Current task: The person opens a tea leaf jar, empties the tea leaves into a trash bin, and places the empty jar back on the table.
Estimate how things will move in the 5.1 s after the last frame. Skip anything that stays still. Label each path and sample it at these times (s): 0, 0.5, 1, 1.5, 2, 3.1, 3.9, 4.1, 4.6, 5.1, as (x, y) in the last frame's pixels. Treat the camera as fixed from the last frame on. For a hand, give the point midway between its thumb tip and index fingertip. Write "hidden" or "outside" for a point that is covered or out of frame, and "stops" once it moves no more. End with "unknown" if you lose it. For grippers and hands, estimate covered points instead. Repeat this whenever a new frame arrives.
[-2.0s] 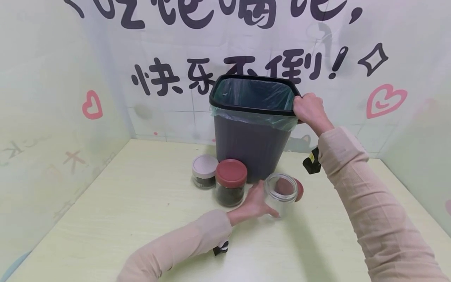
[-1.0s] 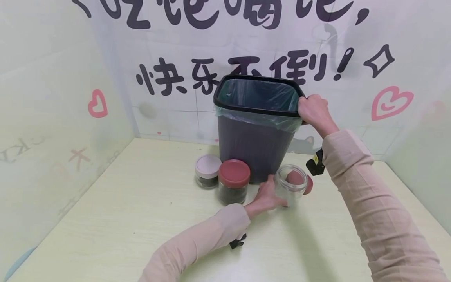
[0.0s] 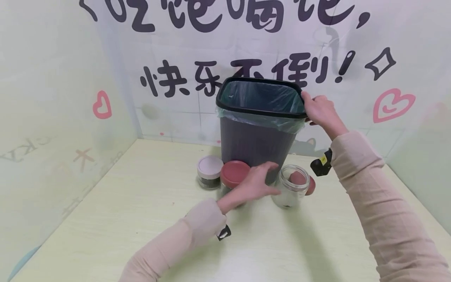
large clear tea jar: (230, 186) (230, 186) (236, 192) (236, 191) (240, 197) (245, 209) stops
red jar lid: (235, 172) (235, 172) (236, 174) (236, 173) (241, 180) (247, 192) stops
left hand: (272, 178) (228, 160) (220, 175) (226, 180) (230, 185) (241, 200) stops
right hand: (298, 101) (302, 125) (255, 163) (234, 175) (238, 182) (240, 192) stops

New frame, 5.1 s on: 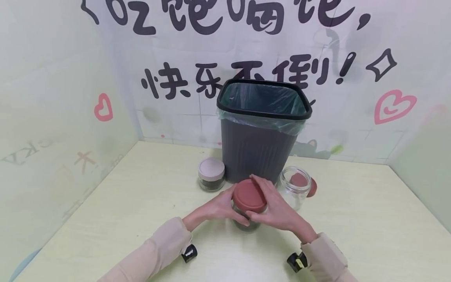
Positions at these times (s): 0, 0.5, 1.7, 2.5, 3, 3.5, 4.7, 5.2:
red jar lid: (249, 194) (249, 194) (248, 194) (249, 194) (248, 193) (249, 194) (283, 214) (281, 223)
right hand: (242, 193) (242, 194) (241, 194) (241, 193) (241, 193) (241, 193) (273, 213) (274, 224)

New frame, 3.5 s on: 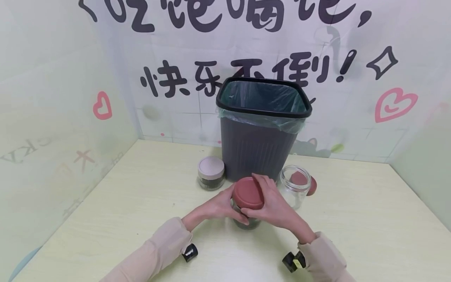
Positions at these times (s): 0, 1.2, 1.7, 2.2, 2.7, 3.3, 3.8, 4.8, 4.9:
large clear tea jar: (246, 209) (247, 204) (247, 205) (247, 205) (247, 205) (245, 204) (234, 201) (192, 143) (190, 138)
red jar lid: (249, 193) (283, 212) (281, 221) (282, 216) stops
left hand: (244, 201) (240, 202) (240, 203) (240, 204) (239, 205) (238, 204) (228, 200) (187, 143) (184, 137)
right hand: (241, 192) (272, 211) (274, 223) (275, 219) (273, 218) (275, 212) (285, 204) (306, 121) (305, 116)

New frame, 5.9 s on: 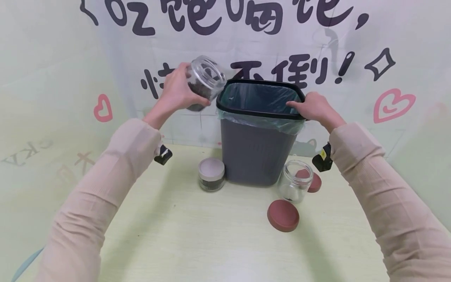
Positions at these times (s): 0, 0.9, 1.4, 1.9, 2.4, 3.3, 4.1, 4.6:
large clear tea jar: (203, 82) (228, 73) (233, 74) (236, 74) (238, 71) (246, 71) (250, 79) (250, 80)
left hand: (195, 85) (220, 73) (224, 71) (229, 74) (237, 71) (248, 71) (244, 86) (250, 79)

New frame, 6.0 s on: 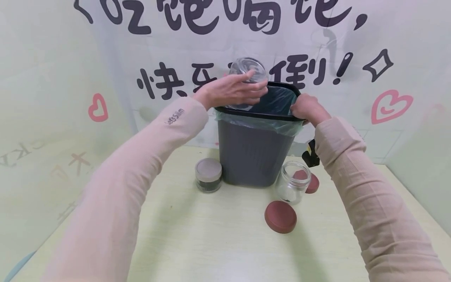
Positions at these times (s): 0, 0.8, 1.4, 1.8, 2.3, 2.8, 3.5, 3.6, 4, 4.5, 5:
large clear tea jar: (246, 83) (244, 73) (234, 64) (216, 63) (184, 86) (191, 133) (226, 175) (230, 179) (238, 189) (243, 194) (248, 195)
left hand: (242, 84) (239, 76) (226, 62) (206, 66) (180, 86) (185, 131) (220, 175) (223, 179) (230, 190) (235, 196) (240, 197)

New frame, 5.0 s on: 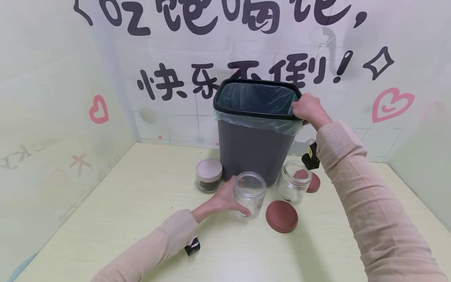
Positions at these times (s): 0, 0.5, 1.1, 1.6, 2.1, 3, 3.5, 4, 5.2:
large clear tea jar: (249, 195) (256, 192) stops
small tea jar with pale pink lid: (209, 175) (209, 175) (209, 175) (209, 175) (209, 175) (206, 177) (207, 180) (212, 196) (237, 223)
left hand: (240, 197) (246, 194) (246, 193) (240, 188) (206, 165) (199, 173) (201, 177) (208, 194) (234, 223)
right hand: (291, 107) (291, 107) (287, 101) (308, 104) (280, 147) (211, 176) (211, 178) (212, 190) (232, 216)

